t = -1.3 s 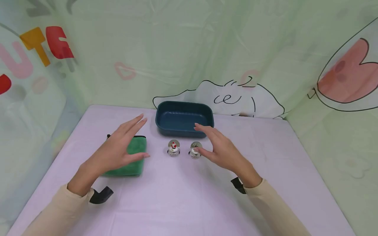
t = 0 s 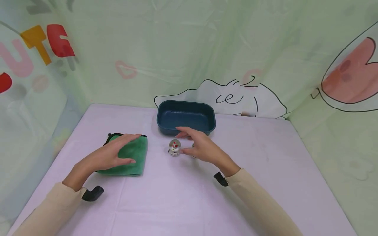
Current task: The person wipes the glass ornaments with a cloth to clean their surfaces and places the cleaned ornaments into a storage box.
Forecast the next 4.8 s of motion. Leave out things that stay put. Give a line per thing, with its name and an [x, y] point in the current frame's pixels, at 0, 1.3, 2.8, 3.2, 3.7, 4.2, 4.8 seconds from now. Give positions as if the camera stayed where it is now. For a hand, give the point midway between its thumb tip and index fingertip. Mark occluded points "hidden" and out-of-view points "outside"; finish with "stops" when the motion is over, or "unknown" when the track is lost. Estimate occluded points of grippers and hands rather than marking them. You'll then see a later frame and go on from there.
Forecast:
green cleaning cloth: [125, 156] [125, 156] [125, 157] [126, 157] [135, 153] [144, 145] [156, 138]
snow globe with red figure and white base: [174, 147] [175, 148] [176, 147] [179, 145] [184, 140] [189, 134] [188, 130]
left hand: [147, 148] [147, 155] [146, 157] [145, 154] [151, 143] [154, 136] [164, 129]
right hand: [187, 140] [185, 144] [184, 146] [188, 144] [193, 139] [196, 134] [192, 130]

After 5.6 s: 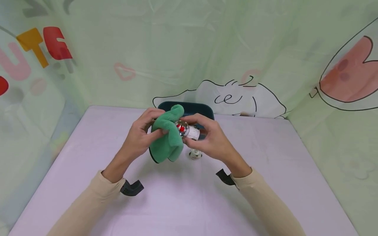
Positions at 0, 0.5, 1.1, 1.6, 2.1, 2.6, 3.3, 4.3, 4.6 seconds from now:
green cleaning cloth: [167, 135] [174, 134] [174, 131] [171, 132] [170, 132] [171, 131] [168, 133] [172, 131] [172, 130]
left hand: [177, 124] [188, 124] [186, 122] [185, 126] [184, 127] [184, 130] [182, 128] [188, 122] [187, 124]

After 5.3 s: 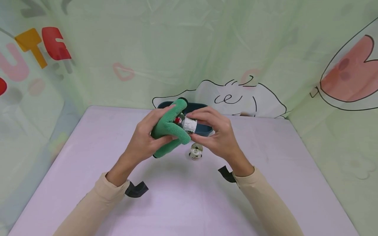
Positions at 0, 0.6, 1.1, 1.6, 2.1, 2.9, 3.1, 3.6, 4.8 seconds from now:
green cleaning cloth: [169, 128] [168, 127] [171, 132] [173, 133] [173, 131] [173, 132] [173, 132] [170, 134] [168, 139]

